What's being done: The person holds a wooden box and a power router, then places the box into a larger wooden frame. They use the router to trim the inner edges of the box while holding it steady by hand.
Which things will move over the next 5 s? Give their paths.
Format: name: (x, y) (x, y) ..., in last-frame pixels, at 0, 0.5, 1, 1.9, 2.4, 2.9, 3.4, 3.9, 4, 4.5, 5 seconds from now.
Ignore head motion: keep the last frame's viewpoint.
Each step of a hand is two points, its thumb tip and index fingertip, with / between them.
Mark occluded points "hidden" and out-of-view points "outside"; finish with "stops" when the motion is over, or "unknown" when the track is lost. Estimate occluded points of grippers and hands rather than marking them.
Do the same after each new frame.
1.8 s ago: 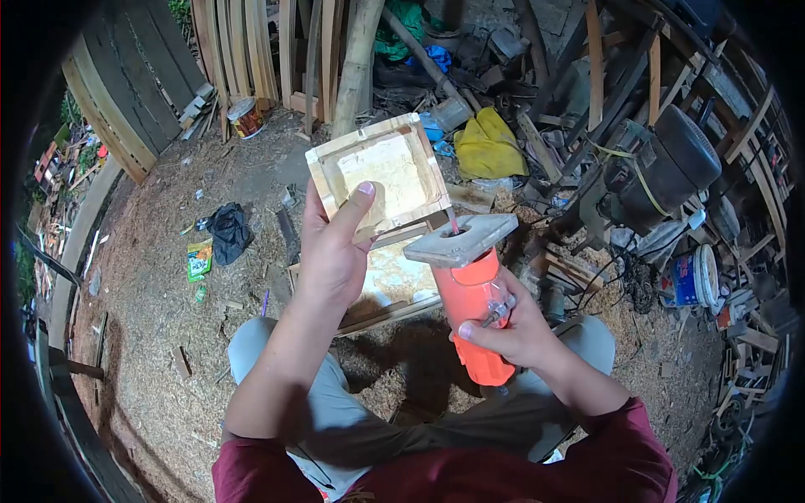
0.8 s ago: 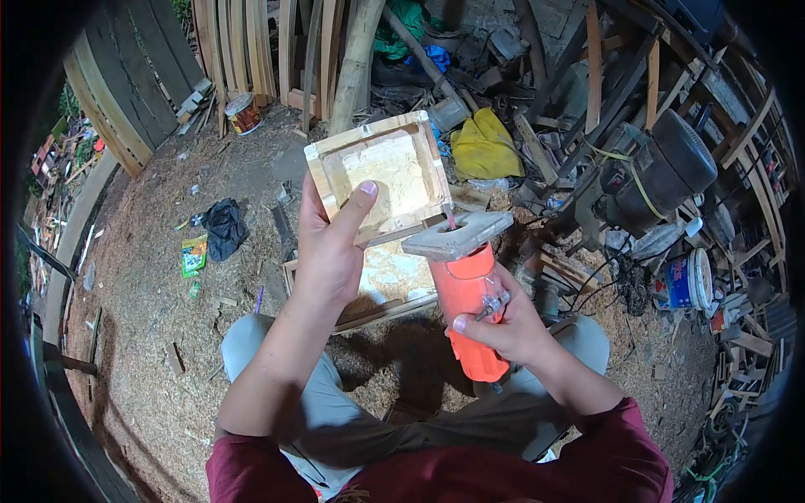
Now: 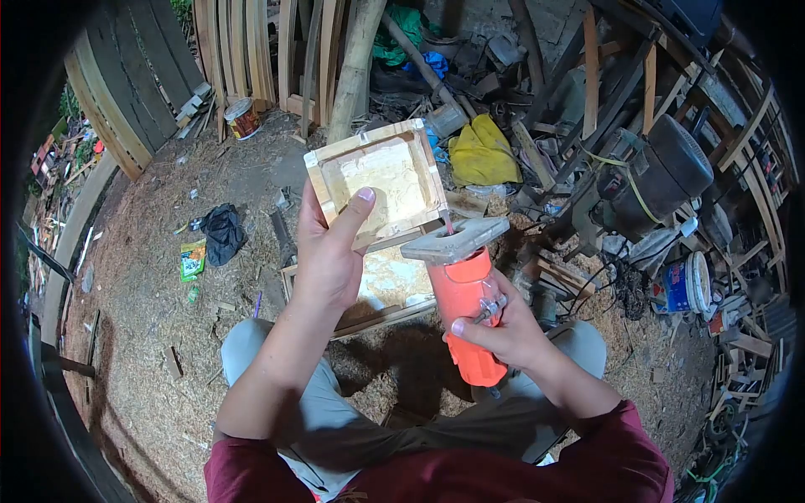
small shallow wooden box: (376, 184) (375, 184) (373, 184) (372, 186) (373, 186) (376, 189) (379, 193) (372, 249) (373, 265) (384, 292) (407, 283)
orange power trim router: (468, 306) (466, 304) (467, 306) (466, 307) (467, 307) (467, 307) (470, 303) (475, 316) (479, 318) (511, 337) (505, 358)
right hand: (447, 325)/(453, 267) (448, 323)/(455, 263) (447, 324)/(455, 266) (447, 327)/(452, 272) (448, 325)/(455, 268) (448, 324)/(454, 268) (449, 322)/(457, 262) (455, 321)/(463, 285) (459, 323)/(464, 289) (495, 337)/(501, 311) (488, 364)/(495, 344)

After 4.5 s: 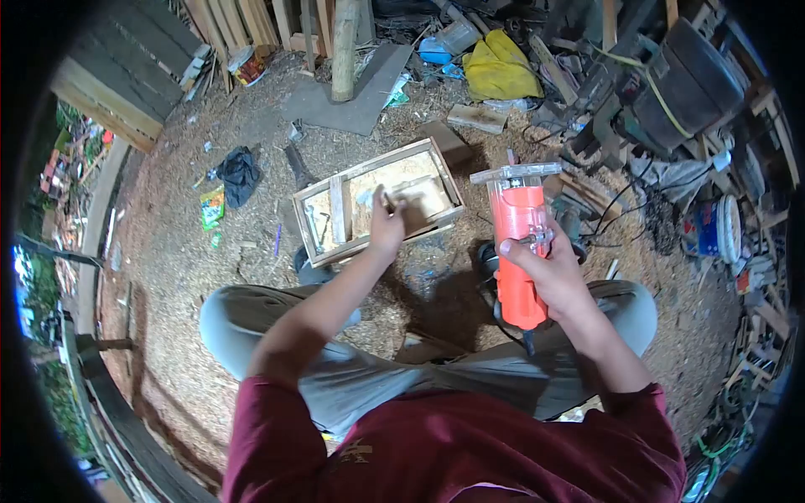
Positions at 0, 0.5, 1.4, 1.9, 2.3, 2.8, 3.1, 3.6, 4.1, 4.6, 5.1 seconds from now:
small shallow wooden box: (395, 207) (417, 195) (420, 186) (425, 191) (427, 191) (422, 190) (426, 193) (428, 199) (424, 190) stops
orange power trim router: (519, 246) (518, 274) (508, 257) (495, 252) (493, 262) (495, 265) (495, 267) (501, 250) (498, 223) (491, 225) (492, 228)
left hand: (398, 201)/(377, 185) (424, 186)/(408, 165) (426, 179)/(423, 163) (433, 190)/(426, 166) (436, 187)/(432, 165) (433, 208)/(424, 177) (431, 213)/(431, 184) (434, 231)/(429, 178) (437, 222)/(419, 168) (434, 214)/(412, 161) (434, 214)/(411, 162)
right hand: (500, 245)/(508, 217) (498, 280)/(508, 258) (492, 268)/(496, 244) (478, 255)/(486, 241) (474, 260)/(485, 247) (476, 261)/(489, 248) (477, 263)/(489, 251) (483, 260)/(491, 236) (481, 230)/(486, 213) (476, 233)/(479, 216) (476, 233)/(481, 218)

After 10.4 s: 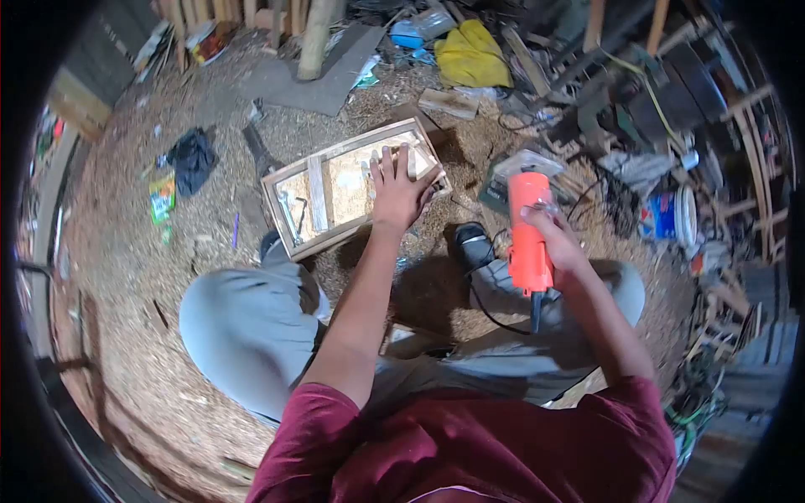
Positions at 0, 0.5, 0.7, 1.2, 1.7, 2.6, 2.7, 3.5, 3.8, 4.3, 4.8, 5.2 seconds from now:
small shallow wooden box: (410, 172) (409, 186) (410, 174) (410, 174) (410, 174) (410, 174) (410, 174) (410, 173) (400, 178) (378, 191) (378, 204) (383, 203)
orange power trim router: (530, 226) (519, 215) (526, 207) (546, 184) (522, 187) (500, 208) (501, 209) (484, 259) (491, 258) (470, 251) (438, 274) (437, 270)
left hand: (429, 188)/(440, 165) (416, 196)/(418, 167) (380, 175)/(374, 158) (363, 179)/(365, 176) (476, 238)/(462, 214) (475, 270)/(477, 231) (454, 253)/(459, 223) (405, 209)/(378, 161) (389, 211)/(369, 161) (383, 229)/(352, 165) (377, 238)/(364, 180) (379, 236)/(366, 179)
right hand: (523, 210)/(520, 214) (511, 195)/(504, 203) (527, 175)/(507, 195) (561, 145)/(528, 165) (522, 160)/(508, 173) (503, 179)/(483, 199) (505, 179)/(486, 201) (469, 251)/(470, 250) (480, 246)/(479, 249) (452, 249)/(458, 231) (420, 277)/(424, 261) (419, 271)/(426, 258)

